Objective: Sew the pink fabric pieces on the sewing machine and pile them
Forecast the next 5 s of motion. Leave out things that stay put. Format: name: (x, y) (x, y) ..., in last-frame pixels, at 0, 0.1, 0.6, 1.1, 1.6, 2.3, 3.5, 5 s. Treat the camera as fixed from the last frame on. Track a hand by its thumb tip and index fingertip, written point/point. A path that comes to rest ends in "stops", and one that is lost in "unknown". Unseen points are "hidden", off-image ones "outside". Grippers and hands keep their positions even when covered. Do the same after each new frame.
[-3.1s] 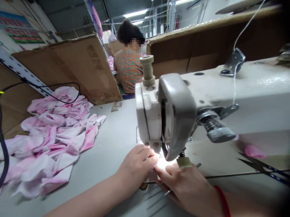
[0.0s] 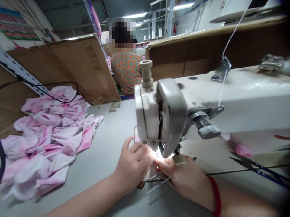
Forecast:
pink and white fabric piece: (152, 158) (152, 158) (150, 152) (143, 144) (147, 152) (149, 158) (143, 148) (142, 141)
metal tweezers: (160, 181) (160, 182) (178, 150) (176, 150) (169, 150) (163, 157) (172, 157) (174, 151)
left hand: (149, 160)/(154, 159) (150, 161)/(156, 159) (148, 157)/(152, 159) (146, 157)/(151, 154) (147, 165)/(149, 163) (145, 161)/(154, 163) (149, 161)/(155, 162) (148, 157)/(151, 155)
right hand: (162, 169)/(157, 167) (162, 169)/(157, 169) (173, 151)/(178, 156) (173, 149)/(177, 157) (173, 150)/(177, 152) (175, 156)/(175, 158) (177, 157)/(176, 158) (177, 149)/(181, 153)

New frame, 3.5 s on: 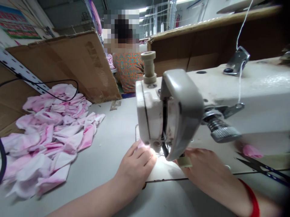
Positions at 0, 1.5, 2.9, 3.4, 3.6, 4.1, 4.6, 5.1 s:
pink and white fabric piece: (145, 147) (144, 140) (126, 121) (123, 111) stops
pink and white fabric piece: hidden hidden hidden (89, 118) (91, 127) (119, 206) outside outside
metal tweezers: (174, 157) (177, 151) hidden hidden hidden (166, 209) outside (145, 198)
left hand: (151, 161)/(157, 161) (150, 156)/(153, 155) (115, 129)/(116, 121) (90, 115)/(91, 115) (86, 133)/(89, 132) outside/(127, 202) outside outside
right hand: (180, 157)/(179, 158) (180, 149)/(184, 153) unknown

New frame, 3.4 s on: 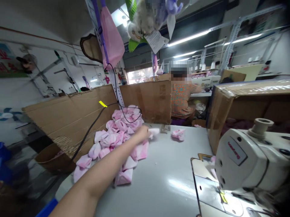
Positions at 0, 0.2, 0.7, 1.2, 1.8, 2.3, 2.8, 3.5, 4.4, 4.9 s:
pink and white fabric piece: (153, 132) (164, 142) outside outside outside outside outside outside outside outside
pale pink fabric piece: hidden hidden (96, 148) (96, 148) (96, 148) (96, 148) (96, 148) (96, 148) (96, 148) (84, 169)
left hand: (155, 131)/(154, 130) (161, 146)/(161, 145) outside outside outside (198, 216)/outside outside outside outside (78, 184)/(75, 183)

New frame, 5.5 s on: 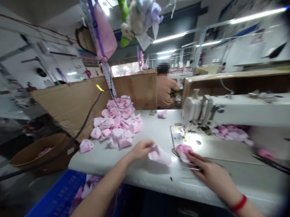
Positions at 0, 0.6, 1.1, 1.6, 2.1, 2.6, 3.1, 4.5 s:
pink and white fabric piece: (184, 153) (185, 151) (186, 152) (186, 152) (185, 152) (185, 151) (185, 151) (188, 141)
pale pink fabric piece: (159, 155) (162, 139) (173, 143) (164, 150) (158, 151) (162, 144) (164, 151) (181, 147)
metal tweezers: (193, 168) (191, 165) (191, 166) (191, 166) (192, 166) (191, 166) (191, 166) (195, 156)
left hand: (152, 147)/(156, 147) (166, 139)/(166, 138) (174, 136)/(172, 136) (167, 134)/(169, 137) (160, 144)/(163, 146) (166, 134)/(167, 139) (166, 150)/(173, 149) (189, 141)/(190, 141)
right hand: (195, 165)/(187, 156) (197, 165)/(187, 153) (197, 164)/(187, 153) (198, 165)/(187, 152) (197, 164)/(187, 152) (198, 165)/(187, 152) (198, 165)/(187, 152) (192, 150)/(189, 149)

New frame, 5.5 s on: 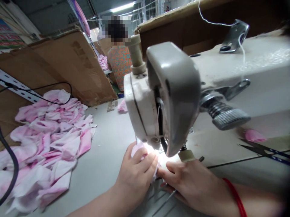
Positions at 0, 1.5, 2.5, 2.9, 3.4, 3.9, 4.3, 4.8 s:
pink and white fabric piece: (154, 166) (144, 144) (146, 145) (146, 147) (141, 156) (141, 156) (152, 156) (151, 164)
pale pink fabric piece: (141, 152) (142, 143) (143, 143) (143, 146) (141, 154) (141, 154) (152, 156) (151, 166)
small bright pink fabric piece: (255, 136) (255, 136) (255, 136) (255, 136) (156, 175) (158, 169) (163, 151) (155, 152)
metal tweezers: (169, 195) (179, 146) (258, 150) (277, 142) (190, 201) (185, 185) (179, 142) (181, 143)
right hand: (167, 179)/(161, 177) (176, 142)/(177, 143) (260, 161)/(253, 147) outside outside/(198, 213) (190, 189)/(183, 187) (183, 142)/(189, 148) (174, 145)/(181, 152)

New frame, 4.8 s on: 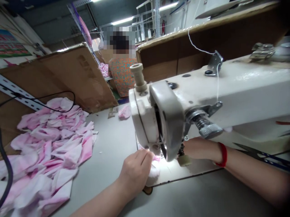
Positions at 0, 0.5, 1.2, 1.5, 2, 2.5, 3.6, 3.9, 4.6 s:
pink and white fabric piece: (153, 170) (154, 170) (156, 170) (151, 159) (145, 149) (151, 156) (154, 162) (150, 162) (149, 154)
pale pink fabric piece: (153, 172) (154, 172) (156, 172) (150, 157) (143, 148) (150, 155) (154, 163) (151, 162) (147, 152)
metal tweezers: (180, 148) (182, 149) (184, 149) (181, 150) (177, 150) hidden (185, 152) (184, 151) hidden
left hand: (150, 159)/(153, 160) (151, 162)/(160, 159) (155, 167)/(161, 161) (156, 168)/(161, 160) (154, 167)/(159, 158) (152, 160)/(157, 158) (152, 162)/(155, 165) (145, 155)/(148, 162) (154, 163)/(158, 160)
right hand: (174, 151)/(181, 157) (176, 146)/(182, 156) (177, 147)/(185, 157) (178, 151)/(180, 156) (178, 149)/(177, 152) (178, 151)/(182, 158) (180, 154)/(184, 161) (178, 152)/(186, 160) (178, 154)/(183, 158)

